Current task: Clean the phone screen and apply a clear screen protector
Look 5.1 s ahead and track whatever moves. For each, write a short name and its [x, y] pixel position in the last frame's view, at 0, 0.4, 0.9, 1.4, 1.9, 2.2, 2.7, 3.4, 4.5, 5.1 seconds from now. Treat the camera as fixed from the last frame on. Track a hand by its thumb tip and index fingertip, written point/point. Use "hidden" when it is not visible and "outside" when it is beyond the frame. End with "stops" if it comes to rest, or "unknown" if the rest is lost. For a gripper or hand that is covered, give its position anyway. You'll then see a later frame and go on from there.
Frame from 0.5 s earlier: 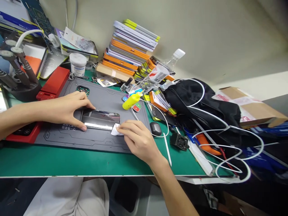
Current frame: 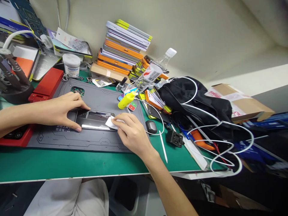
white cleaning wipe: [111, 123] [112, 122] [108, 119] [112, 118] [107, 113] [110, 117] [117, 123] [140, 123] stops
left hand: [84, 130]/[88, 110] [85, 131]/[89, 111] [85, 131]/[89, 111] [86, 131]/[89, 111] [84, 129]/[88, 110] [83, 130]/[88, 111] [83, 127]/[87, 109] [80, 123]/[94, 116] [77, 122]/[93, 117] [80, 120]/[92, 115]
right hand: [119, 123]/[107, 123] [118, 123]/[106, 122] [115, 121]/[104, 120] [119, 120]/[109, 118] [113, 117]/[103, 115] [116, 121]/[106, 116] [122, 122]/[115, 123] [115, 126]/[107, 116] [114, 127]/[106, 118] [111, 126]/[107, 117]

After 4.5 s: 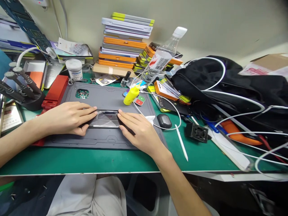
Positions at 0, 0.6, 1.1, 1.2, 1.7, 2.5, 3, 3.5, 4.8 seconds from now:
left hand: [85, 122]/[100, 116] [87, 120]/[98, 115] [92, 126]/[96, 114] [92, 125]/[96, 113] [92, 125]/[97, 115] [91, 126]/[99, 115] [90, 124]/[98, 114] stops
right hand: [121, 125]/[112, 116] [118, 124]/[113, 115] [118, 121]/[114, 113] stops

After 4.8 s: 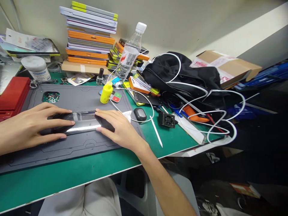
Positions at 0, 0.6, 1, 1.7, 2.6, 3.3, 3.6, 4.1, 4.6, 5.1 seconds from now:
white cleaning wipe: [127, 115] [127, 115] [127, 115] [122, 117] [99, 122] [103, 122] stops
left hand: [62, 135]/[75, 125] [64, 134]/[76, 125] [61, 134]/[75, 124] [65, 133]/[76, 127] [67, 135]/[77, 125] [69, 138]/[77, 112] stops
right hand: [94, 128]/[91, 115] [95, 128]/[91, 115] [95, 128]/[91, 115] [118, 120]/[116, 122] [104, 126]/[94, 129] [107, 123]/[101, 126] stops

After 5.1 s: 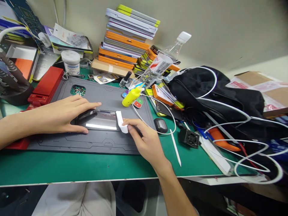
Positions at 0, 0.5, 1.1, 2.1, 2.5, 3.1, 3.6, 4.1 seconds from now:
white cleaning wipe: [121, 122] [120, 121] [114, 120] [105, 113] [114, 122] [114, 122] [119, 121] [115, 127]
right hand: [127, 126]/[120, 126] [127, 125]/[119, 127] [121, 123]/[112, 127] [111, 121]/[106, 118] [117, 132]/[108, 128] [120, 126]/[112, 122] [129, 127]/[119, 121] [126, 133]/[112, 127]

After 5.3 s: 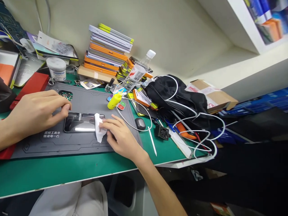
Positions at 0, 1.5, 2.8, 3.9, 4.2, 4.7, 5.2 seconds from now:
white cleaning wipe: [99, 127] [93, 132] [88, 135] [104, 125] [90, 120] [101, 121] [83, 121]
left hand: [67, 105]/[67, 109] [70, 107]/[70, 112] [71, 108]/[71, 112] [69, 100]/[70, 104] [68, 99]/[69, 105] [69, 101]/[71, 105] [70, 101]/[72, 105]
right hand: [111, 132]/[97, 129] [104, 138]/[86, 131] [100, 139]/[83, 130] [112, 127]/[102, 121] [97, 122]/[86, 117] [107, 125]/[97, 116] [89, 129]/[80, 119]

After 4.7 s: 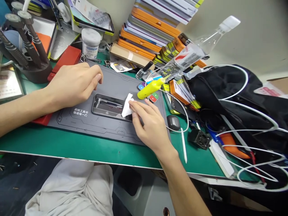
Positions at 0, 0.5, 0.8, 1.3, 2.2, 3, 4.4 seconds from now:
white cleaning wipe: [127, 106] [109, 103] [108, 102] [98, 106] [117, 100] [137, 101] [140, 113]
left hand: [98, 77]/[97, 83] [98, 77]/[98, 83] [98, 77]/[97, 83] [95, 74]/[96, 80] [99, 81]/[97, 82] [97, 106]/[105, 98] [94, 106]/[126, 99]
right hand: [133, 112]/[123, 100] [114, 113]/[105, 100] [112, 110]/[102, 99] [106, 115]/[95, 102] [119, 108]/[113, 99] [135, 105]/[128, 97] [126, 117]/[120, 100]

